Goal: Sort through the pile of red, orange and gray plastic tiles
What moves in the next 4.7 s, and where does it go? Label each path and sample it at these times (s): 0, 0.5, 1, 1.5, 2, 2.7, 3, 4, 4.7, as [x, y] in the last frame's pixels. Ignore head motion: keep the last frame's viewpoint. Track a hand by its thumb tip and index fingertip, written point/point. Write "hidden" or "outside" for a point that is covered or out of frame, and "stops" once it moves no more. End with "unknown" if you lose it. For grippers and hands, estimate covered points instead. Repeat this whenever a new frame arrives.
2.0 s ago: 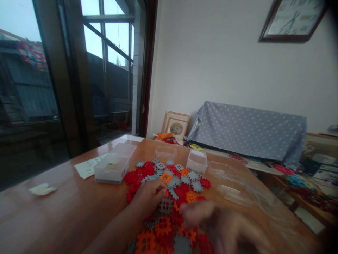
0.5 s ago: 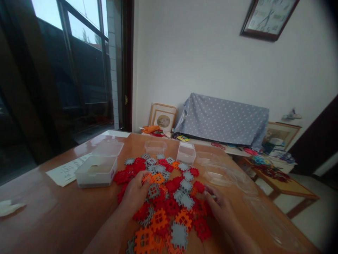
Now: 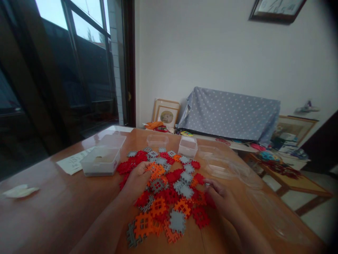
solid gray plastic tile: [186, 191] [186, 191] [190, 188] [185, 192] [181, 191] [212, 184] stops
left hand: [155, 171]/[157, 166] [159, 177]/[164, 173] [166, 181]/[169, 177] [176, 188]/[178, 182] [180, 188]/[177, 183] [166, 177]/[167, 175] [165, 176]/[166, 175] [147, 167]/[141, 164] [150, 172]/[147, 168]
right hand: [206, 186]/[202, 182] [188, 201]/[187, 184] [195, 187]/[189, 188] [192, 190]/[188, 188] [186, 207]/[183, 182] [217, 190]/[213, 179] [214, 192]/[212, 180] [174, 214]/[176, 183] [167, 187]/[166, 176]

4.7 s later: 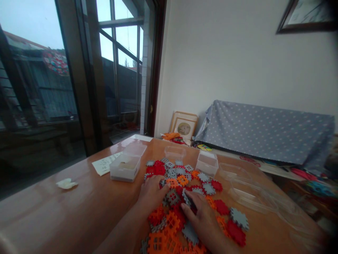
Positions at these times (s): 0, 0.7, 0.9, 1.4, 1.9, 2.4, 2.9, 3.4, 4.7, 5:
left hand: [168, 185]/[165, 180] [167, 181]/[165, 177] [168, 175]/[165, 172] [164, 167]/[161, 163] [171, 172]/[168, 168] unknown
right hand: [185, 205]/[184, 192] [193, 184]/[193, 179] [193, 176]/[192, 174] [173, 186]/[174, 176] [177, 166]/[177, 165] [199, 176]/[196, 177] [191, 178]/[186, 176] [178, 171]/[175, 172] [193, 208]/[188, 198] [195, 207]/[190, 203]

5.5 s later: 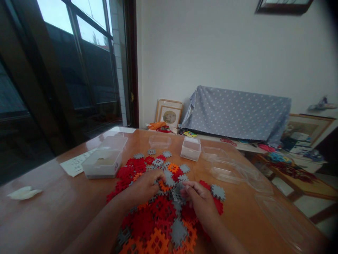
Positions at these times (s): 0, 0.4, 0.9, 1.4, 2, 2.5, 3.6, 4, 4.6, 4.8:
solid gray plastic tile: [168, 177] [169, 177] [170, 179] [178, 191] [221, 190] [219, 190] stops
left hand: [155, 186]/[165, 183] [168, 182]/[167, 171] [164, 180]/[169, 171] [172, 185]/[172, 172] [172, 173]/[170, 170] [170, 172]/[168, 170] [178, 211]/[182, 189] [166, 201]/[173, 197] [161, 185]/[161, 189] [159, 182]/[162, 181]
right hand: [186, 185]/[183, 185] [180, 192]/[178, 189] [179, 196]/[175, 186] [178, 203]/[179, 178] [221, 195]/[219, 183] [220, 197]/[219, 183] [201, 194]/[196, 187] [206, 203]/[200, 196] [193, 198]/[190, 188] [186, 192]/[188, 178]

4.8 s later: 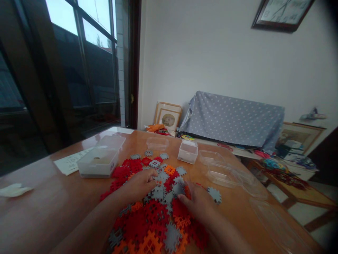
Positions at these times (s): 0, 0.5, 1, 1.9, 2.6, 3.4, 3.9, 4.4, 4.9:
solid gray plastic tile: hidden hidden hidden [158, 176] [166, 184] [172, 196] stops
small gray plastic tile: [181, 171] [181, 171] [181, 171] [181, 171] [181, 171] [183, 170] [184, 170] [198, 172] [213, 192]
left hand: [155, 183]/[158, 183] [160, 180]/[161, 173] [162, 183]/[165, 177] [156, 172]/[156, 170] [163, 180]/[164, 176] [150, 167]/[149, 167] [151, 174]/[152, 175] [153, 175]/[153, 174] [155, 176]/[154, 173]
right hand: [181, 195]/[184, 181] [177, 189]/[177, 180] [174, 184]/[172, 182] [177, 194]/[170, 181] [166, 197]/[167, 174] unknown

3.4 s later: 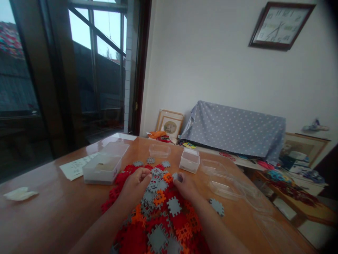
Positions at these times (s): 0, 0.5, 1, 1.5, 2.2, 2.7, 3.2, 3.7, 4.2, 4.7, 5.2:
small gray plastic tile: [185, 179] [186, 179] [201, 181] [216, 204] [216, 205] [217, 204] [216, 204] [215, 200] [213, 201] [199, 188] [189, 183]
left hand: [153, 175]/[152, 174] [155, 182]/[155, 183] [157, 183]/[156, 182] stops

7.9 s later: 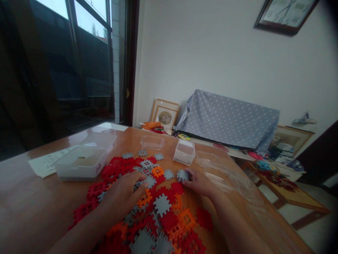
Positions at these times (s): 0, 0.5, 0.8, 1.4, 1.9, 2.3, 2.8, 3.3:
small gray plastic tile: [182, 176] [183, 176] [182, 176] [184, 177] [167, 175] hidden hidden hidden
right hand: [185, 183]/[183, 172] [185, 183]/[185, 173] [183, 183]/[183, 174] [186, 184]/[184, 169] [165, 181]/[168, 179] [166, 175]/[169, 179] [167, 177]/[167, 181] [172, 174]/[171, 179]

